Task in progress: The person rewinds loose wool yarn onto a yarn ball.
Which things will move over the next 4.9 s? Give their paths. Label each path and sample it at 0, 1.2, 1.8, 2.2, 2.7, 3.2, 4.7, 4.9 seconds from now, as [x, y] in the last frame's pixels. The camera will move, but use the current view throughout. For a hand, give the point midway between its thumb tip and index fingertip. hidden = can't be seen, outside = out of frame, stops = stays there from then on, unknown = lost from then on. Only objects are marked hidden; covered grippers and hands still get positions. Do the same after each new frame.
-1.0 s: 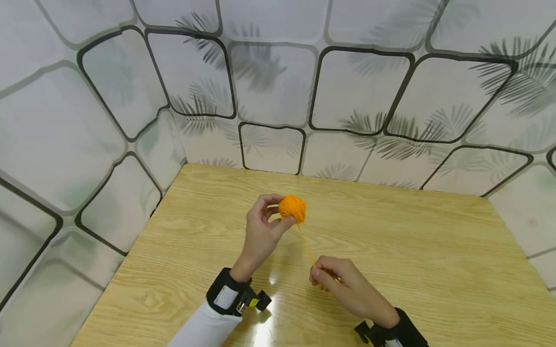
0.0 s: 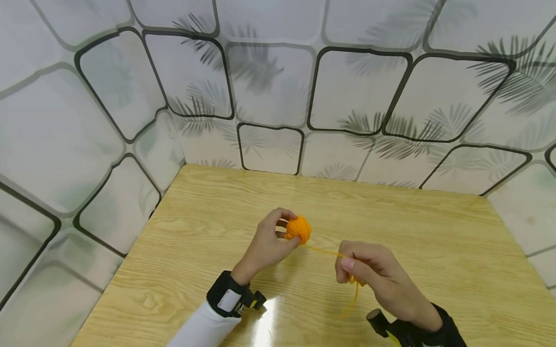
orange yarn ball: [298, 229] [304, 231] [287, 208] [295, 222] [311, 260] [318, 269] [296, 227] [298, 232]
left hand: [299, 229] [297, 228] [283, 208] [294, 222] [311, 257] [314, 265] [294, 226] [297, 232]
right hand: [346, 266] [318, 235] [316, 283] [326, 285] [340, 243] [329, 217] [321, 284] [330, 272]

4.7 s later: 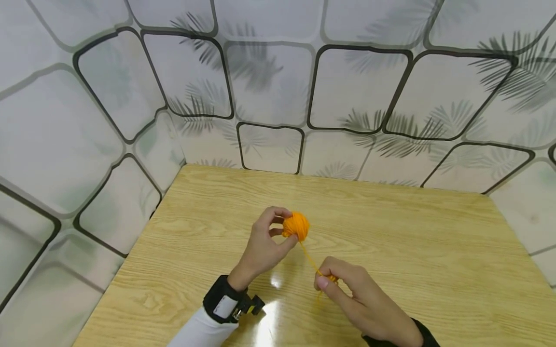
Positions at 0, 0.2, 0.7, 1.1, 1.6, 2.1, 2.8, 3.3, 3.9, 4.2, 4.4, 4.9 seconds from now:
orange yarn ball: [295, 227] [298, 231] [313, 265] [325, 285] [303, 227] [303, 234] [320, 252] [311, 228] [298, 214] [300, 215] [301, 220] [314, 260]
left hand: [294, 226] [297, 232] [312, 264] [321, 279] [299, 227] [304, 234] [313, 246] [304, 226] [293, 213] [296, 215] [298, 219] [310, 254]
right hand: [321, 284] [329, 272] [345, 221] [333, 214] [307, 257] [316, 262] [320, 234] [312, 238] [312, 272] [323, 274] [330, 262] [334, 210]

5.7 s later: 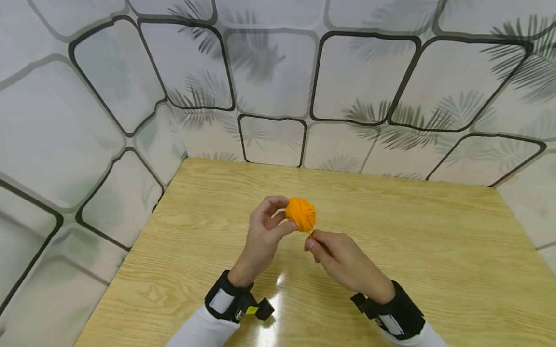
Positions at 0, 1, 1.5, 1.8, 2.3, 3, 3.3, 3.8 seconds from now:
orange yarn ball: [301, 214] [314, 216] [319, 223] [314, 220] [308, 217] [313, 210] [313, 208] hidden
left hand: [295, 213] [307, 234] [307, 232] [310, 216] [312, 217] [308, 208] [308, 207] unknown
right hand: [309, 246] [308, 227] [315, 217] [312, 217] [313, 214] [314, 210] [314, 208] unknown

